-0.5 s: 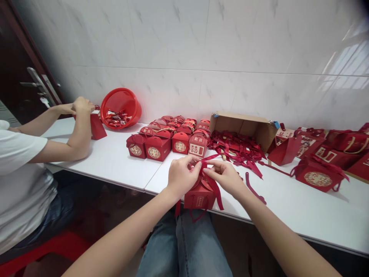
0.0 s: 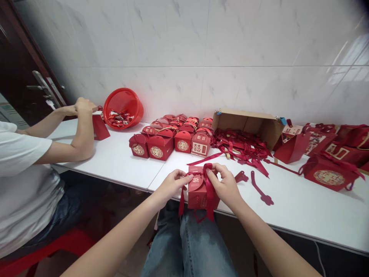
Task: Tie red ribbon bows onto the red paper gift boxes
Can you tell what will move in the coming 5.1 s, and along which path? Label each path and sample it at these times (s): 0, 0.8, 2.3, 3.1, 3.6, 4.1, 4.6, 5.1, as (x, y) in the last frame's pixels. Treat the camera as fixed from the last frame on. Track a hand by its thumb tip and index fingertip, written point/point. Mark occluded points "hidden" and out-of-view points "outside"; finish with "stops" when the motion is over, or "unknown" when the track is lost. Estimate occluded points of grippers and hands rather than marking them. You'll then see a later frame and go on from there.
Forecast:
left hand: (194, 175)/(187, 179) (208, 165)/(206, 168) (198, 171)/(198, 167) (200, 171)/(197, 155) (201, 171)/(196, 154) (199, 170)/(194, 148) (198, 171)/(187, 148) (200, 171)/(192, 150)
right hand: (208, 169)/(204, 170) (202, 171)/(199, 172) (203, 172)/(202, 174) (205, 172)/(203, 171) (203, 173)/(200, 170) (205, 170)/(201, 172) (201, 172)/(202, 175) (201, 174)/(202, 176)

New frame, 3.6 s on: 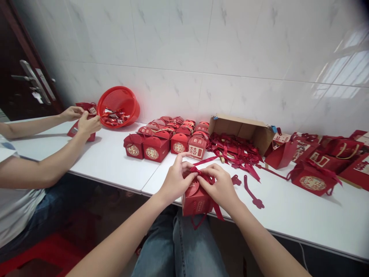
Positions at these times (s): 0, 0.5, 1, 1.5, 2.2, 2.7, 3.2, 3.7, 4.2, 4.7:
left hand: (198, 174)/(193, 157) (196, 173)/(191, 151) (194, 174)/(185, 151) (197, 174)/(190, 153) (196, 172)/(190, 158) (194, 171)/(190, 159) (196, 176)/(196, 174) (196, 173)/(196, 173) (191, 172)/(193, 176) (187, 174)/(190, 171)
right hand: (199, 176)/(197, 173) (201, 173)/(197, 175) (198, 175)/(198, 178) (198, 176)/(198, 179) (196, 175)/(197, 175) (195, 177)/(193, 180) (200, 173)/(193, 177) (201, 170)/(198, 171) (204, 170)/(205, 173) (203, 173)/(203, 174)

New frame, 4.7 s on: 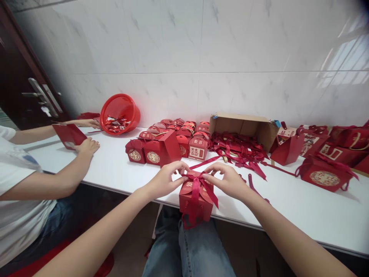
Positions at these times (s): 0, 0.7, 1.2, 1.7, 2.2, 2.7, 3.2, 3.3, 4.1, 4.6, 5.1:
red satin ribbon: (197, 179) (198, 178) (201, 179) (202, 179) (202, 179) (199, 178) (199, 179) (198, 179) (201, 181) (204, 177) (208, 176)
left hand: (188, 177)/(190, 174) (195, 177)/(195, 177) (203, 174)/(201, 177) (202, 178)/(201, 182) (203, 177)/(199, 181) (203, 179)/(199, 182) (203, 179)/(198, 183) (203, 179)/(199, 183) (194, 173)/(194, 161) (207, 176)/(204, 177) (209, 179)/(206, 181)
right hand: (204, 174)/(204, 176) (202, 171)/(204, 175) (203, 171)/(205, 174) (208, 169)/(212, 171) (204, 174)/(206, 176) (203, 168)/(204, 173) (203, 166)/(209, 174) (204, 166)/(209, 174) (209, 168)/(210, 175) (213, 171)/(213, 179) (214, 168)/(216, 179)

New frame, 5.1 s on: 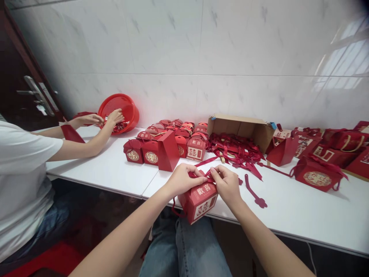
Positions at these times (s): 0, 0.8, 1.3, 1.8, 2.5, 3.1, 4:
red paper gift box: (198, 199) (199, 196) (194, 199) (323, 179) stops
red satin ribbon: (206, 176) (200, 180) (199, 186) (328, 167) stops
red flower-ended handle strip: (253, 192) (253, 192) (253, 192) (253, 192) (248, 191) (246, 175) hidden
left hand: (207, 179)/(204, 181) (179, 183)/(182, 176) (179, 184)/(182, 175) (180, 180)/(182, 174) (181, 182)/(181, 176) (180, 181)/(181, 175) (179, 182)/(178, 175)
right hand: (212, 168)/(213, 179) (217, 204)/(216, 186) (195, 219)/(213, 182) (258, 195)/(274, 184) (251, 203)/(250, 199) (247, 175)/(243, 175) (209, 160)/(207, 156)

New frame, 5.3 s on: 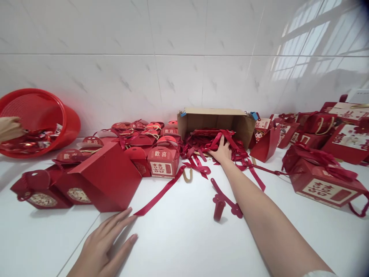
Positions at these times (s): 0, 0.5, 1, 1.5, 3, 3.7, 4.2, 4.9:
small red handle piece: hidden hidden hidden hidden hidden hidden (220, 160) (143, 264)
left hand: (134, 239)/(136, 218) (134, 239)/(137, 218) (134, 239)/(137, 219) (134, 239)/(137, 220) (131, 235)/(131, 210) (133, 235)/(134, 214) (133, 236)/(136, 216) (155, 275)/(149, 247)
right hand: (208, 149)/(223, 134) (214, 148)/(216, 144) unknown

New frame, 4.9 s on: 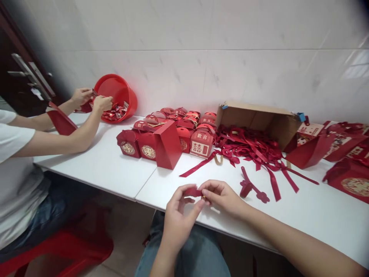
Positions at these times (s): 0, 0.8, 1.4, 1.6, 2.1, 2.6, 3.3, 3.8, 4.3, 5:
small red handle piece: (193, 192) (188, 202) (197, 217) (198, 211) (197, 209) (196, 209) (197, 213) (196, 211) (201, 213) (200, 217)
left hand: (202, 198)/(196, 186) (194, 203)/(191, 199) (197, 209)/(199, 206) (198, 209)/(201, 208) (196, 207)/(199, 207) (196, 208)/(200, 205) (194, 206)/(196, 196) (193, 207)/(194, 207) (197, 205)/(198, 209) (196, 211)/(198, 213)
right hand: (202, 191)/(200, 192) (200, 203)/(199, 199) (209, 210)/(200, 214) (208, 212)/(200, 216) (208, 208)/(200, 215) (204, 211)/(199, 217) (203, 207)/(201, 215) (202, 210)/(200, 215) (203, 212)/(204, 211) (205, 222)/(204, 216)

